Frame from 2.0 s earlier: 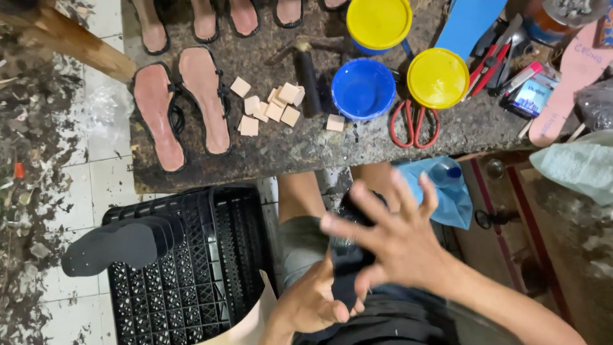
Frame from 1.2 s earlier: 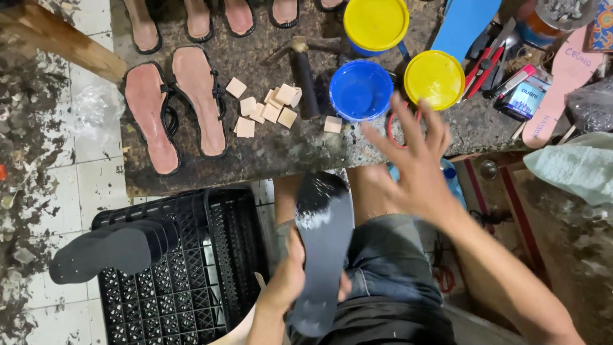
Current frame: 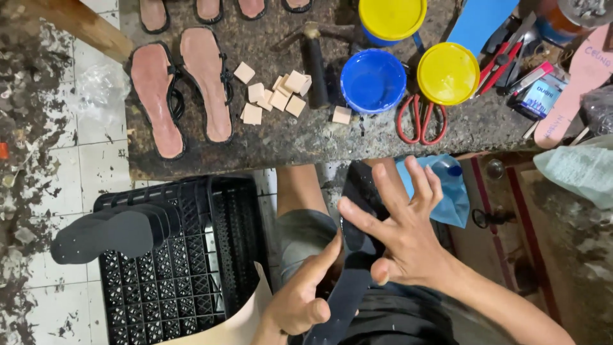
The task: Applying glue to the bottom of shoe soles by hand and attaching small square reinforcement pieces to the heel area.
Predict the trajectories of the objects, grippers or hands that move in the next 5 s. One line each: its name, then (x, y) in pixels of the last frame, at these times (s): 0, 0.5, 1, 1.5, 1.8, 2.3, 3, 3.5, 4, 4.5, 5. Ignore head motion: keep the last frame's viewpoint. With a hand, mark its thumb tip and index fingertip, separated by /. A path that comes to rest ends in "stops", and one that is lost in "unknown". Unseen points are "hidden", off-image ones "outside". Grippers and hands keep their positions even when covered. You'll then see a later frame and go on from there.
black shoe soles held back to back: (356, 254) (337, 219) (350, 233) (336, 222) (341, 220) (346, 214) (315, 188) (341, 196) (334, 181) (338, 183) (333, 184)
left hand: (321, 298)/(354, 222) (278, 249)/(326, 217) (282, 263)/(338, 218) (266, 253)/(322, 206) (268, 252)/(338, 210) (285, 229)/(336, 204) (266, 222)/(315, 195) (272, 247)/(343, 213) (263, 241)/(331, 199) (262, 227)/(331, 186) (251, 220)/(325, 178)
right hand: (374, 274)/(342, 204) (357, 311)/(337, 239) (357, 313)/(341, 236) (355, 344)/(334, 267) (349, 327)/(336, 251) (352, 238)/(349, 175) (389, 174)/(356, 165) (352, 292)/(335, 212) (346, 340)/(325, 271) (354, 322)/(324, 250) (354, 324)/(324, 258)

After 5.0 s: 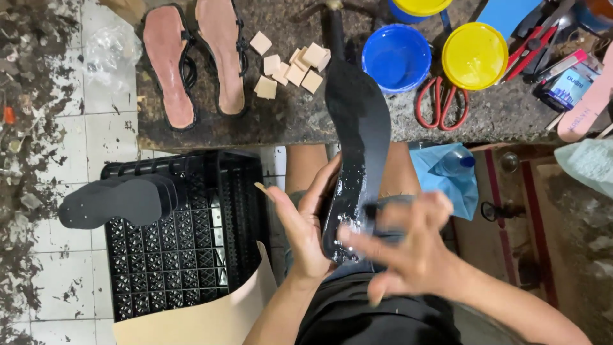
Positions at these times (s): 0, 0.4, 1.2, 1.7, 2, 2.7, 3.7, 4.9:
black shoe soles held back to back: (358, 158) (369, 161) (356, 160) (360, 168) (301, 196) (346, 224) (345, 222) (290, 217)
small beige square piece: (312, 81) (312, 81) (312, 81) (312, 81) (312, 81) (312, 81) (312, 81) (302, 98)
left hand: (272, 190)/(349, 153) (277, 176)/(359, 153) (262, 180)/(341, 155) (358, 237)/(320, 175) (261, 183)/(255, 147) (318, 181)/(331, 175) (331, 264)/(369, 220) (282, 231)/(307, 216)
right hand: (372, 302)/(345, 234) (376, 299)/(333, 250) (388, 226)/(387, 174) (389, 164)/(421, 112) (383, 92)/(398, 55) (362, 246)/(340, 189) (354, 242)/(348, 175) (310, 111)/(295, 68)

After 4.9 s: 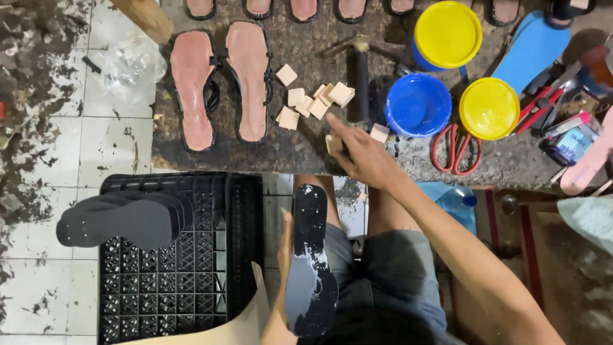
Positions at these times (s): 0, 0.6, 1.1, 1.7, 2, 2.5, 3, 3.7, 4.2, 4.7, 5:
black shoe soles held back to back: (310, 261) (316, 220) (324, 197) (356, 245) (366, 271) (375, 281) (367, 270) (379, 290) (367, 281) (356, 270) (357, 257)
small beige square piece: (379, 133) (379, 133) (362, 132) (369, 214) (374, 216) (383, 223) (367, 207) (385, 219) (367, 213) (354, 199) (355, 190)
small beige square piece: (333, 144) (342, 157) (349, 155) stops
left hand: (302, 275)/(328, 261) (289, 181)/(314, 173) (305, 150)/(321, 150) (339, 197)/(359, 194) (349, 231)/(372, 224) (365, 233)/(383, 220) (352, 214)/(383, 209) (370, 239)/(391, 217) (350, 232)/(372, 225) (339, 214)/(384, 216) (347, 220)/(379, 207)
right hand: (337, 155)/(330, 116) (342, 154)/(337, 120) (369, 147)/(378, 119) (395, 222)/(402, 187) (403, 230)/(430, 182) (405, 233)/(417, 185) (414, 147)/(429, 116) (413, 295)/(405, 235) (402, 308)/(401, 242) (424, 225)/(433, 193) (417, 141)/(427, 114)

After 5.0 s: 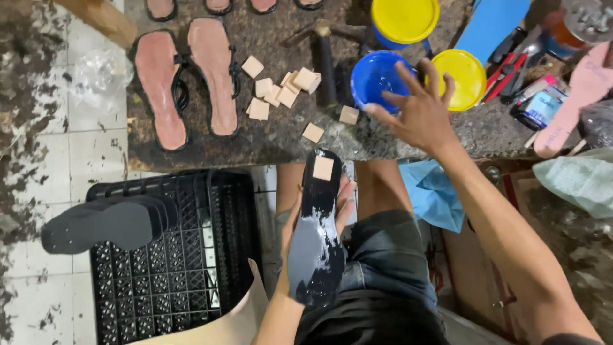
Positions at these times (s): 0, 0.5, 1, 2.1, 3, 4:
black shoe soles held back to back: (318, 228) (336, 213) (339, 225) (327, 207) (313, 205) (313, 210)
small beige square piece: (323, 169) (346, 149) (353, 159) (324, 140) (311, 139) (325, 142)
left hand: (305, 193)/(336, 178) (312, 192)/(339, 168) (325, 209)/(352, 181) (309, 189)/(315, 161) (289, 172)/(322, 150) (294, 188)/(309, 157)
right hand: (370, 111)/(380, 85) (371, 273)/(337, 210) (349, 303)/(337, 218) outside/(313, 278) outside/(326, 268) (330, 336)/(315, 246)

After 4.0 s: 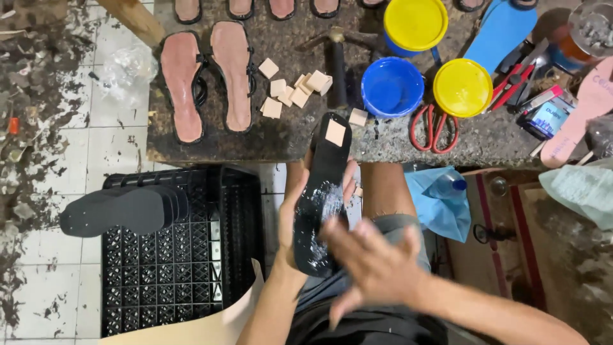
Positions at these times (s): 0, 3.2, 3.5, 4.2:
left hand: (305, 174)/(320, 147) (328, 210)/(340, 188) (266, 232)/(255, 203) (92, 224)/(104, 212)
right hand: (332, 318)/(322, 230) (309, 218)/(330, 169) (240, 245)/(245, 191) (116, 233)/(104, 189)

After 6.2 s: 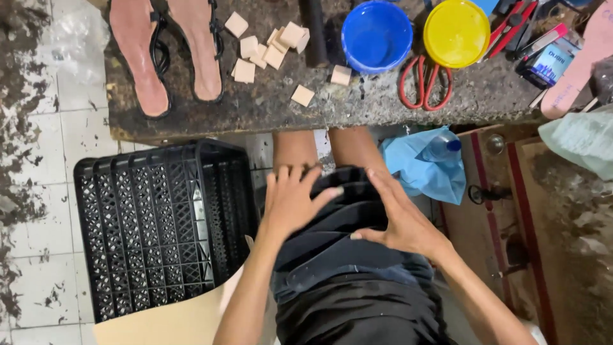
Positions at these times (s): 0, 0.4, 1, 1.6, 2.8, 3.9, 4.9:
stack of black shoe soles: (335, 225) (333, 232) (298, 189) stops
black shoe sole: (345, 261) (345, 261) (358, 266) (312, 206) (337, 225) (338, 224) (335, 221)
left hand: (338, 193)/(321, 173) (345, 197)/(327, 179) (368, 290)/(396, 252) (284, 183)/(337, 174) (301, 234)/(327, 195) (298, 263)/(319, 178) (268, 227)/(326, 175)
right hand: (356, 239)/(366, 171) (360, 247)/(365, 203) (380, 264)/(366, 201) (354, 75)/(369, 30) (351, 256)/(346, 172) (362, 205)/(379, 139) (342, 259)/(321, 188)

